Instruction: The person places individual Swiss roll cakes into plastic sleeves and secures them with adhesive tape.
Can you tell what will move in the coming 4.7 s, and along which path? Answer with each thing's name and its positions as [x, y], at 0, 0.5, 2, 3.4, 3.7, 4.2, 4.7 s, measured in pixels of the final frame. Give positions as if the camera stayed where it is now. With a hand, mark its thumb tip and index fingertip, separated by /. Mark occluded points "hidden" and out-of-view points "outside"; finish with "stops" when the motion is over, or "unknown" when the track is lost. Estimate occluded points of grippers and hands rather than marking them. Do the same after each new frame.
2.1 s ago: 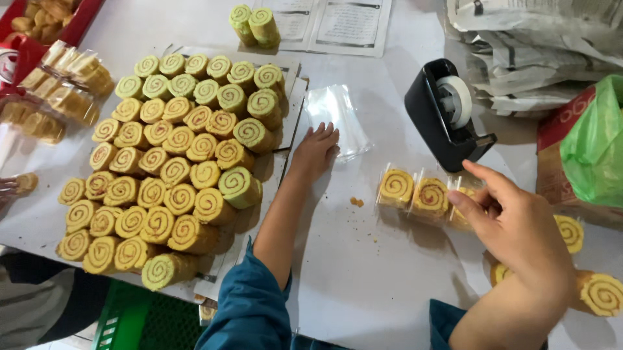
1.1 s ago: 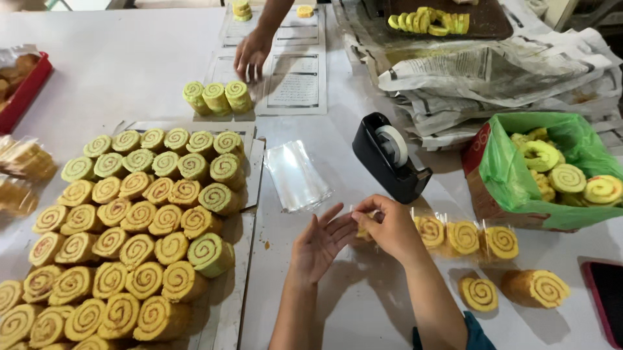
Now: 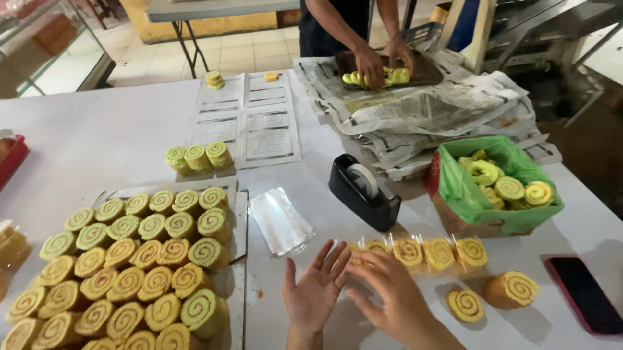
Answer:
yellow Swiss roll slice: [466, 305] [466, 305] [453, 306] [308, 254] [307, 258] [301, 261] [302, 264]
clear plastic sleeve: [326, 275] [324, 272] [337, 280] [314, 263] [310, 262] [306, 266] [305, 265]
left hand: [289, 258]/[331, 243] [287, 258]/[330, 242] [301, 262]/[344, 248] [299, 258]/[303, 243] [299, 260]/[301, 245] stops
right hand: [349, 290]/[347, 268] [486, 319]/[498, 296] [458, 321]/[464, 297] [313, 249]/[317, 233] [308, 261]/[317, 244] [307, 266]/[312, 249] [346, 220]/[350, 242]

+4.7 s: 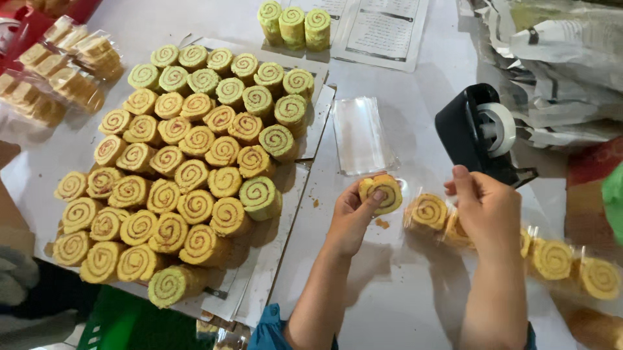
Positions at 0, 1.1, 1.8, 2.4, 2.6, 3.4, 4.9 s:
left hand: [381, 193]/[384, 174] [394, 195]/[391, 180] [388, 201]/[380, 188] [387, 197]/[378, 181] [387, 197]/[379, 182] [388, 203]/[367, 171] [379, 193]/[375, 184]
right hand: [459, 167]/[448, 192] [387, 214]/[398, 205] [390, 207]/[392, 193] [394, 211]/[398, 192] [392, 207]/[395, 191] [390, 211]/[399, 199] [385, 197]/[403, 185]

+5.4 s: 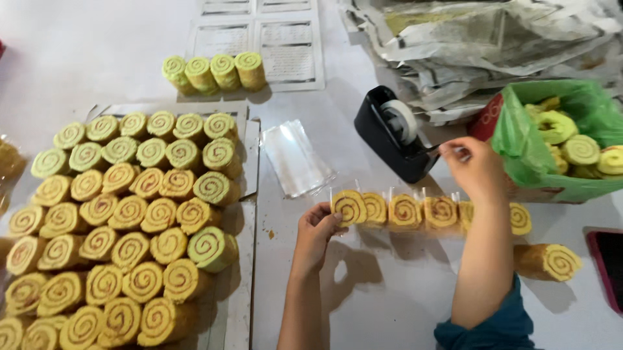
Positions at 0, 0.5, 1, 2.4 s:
small piece of clear tape: [433, 149] [422, 146] [425, 145] [416, 173]
right hand: [442, 149]/[448, 145] [426, 148]/[430, 146] [432, 146]/[434, 146] [421, 173]/[418, 171]

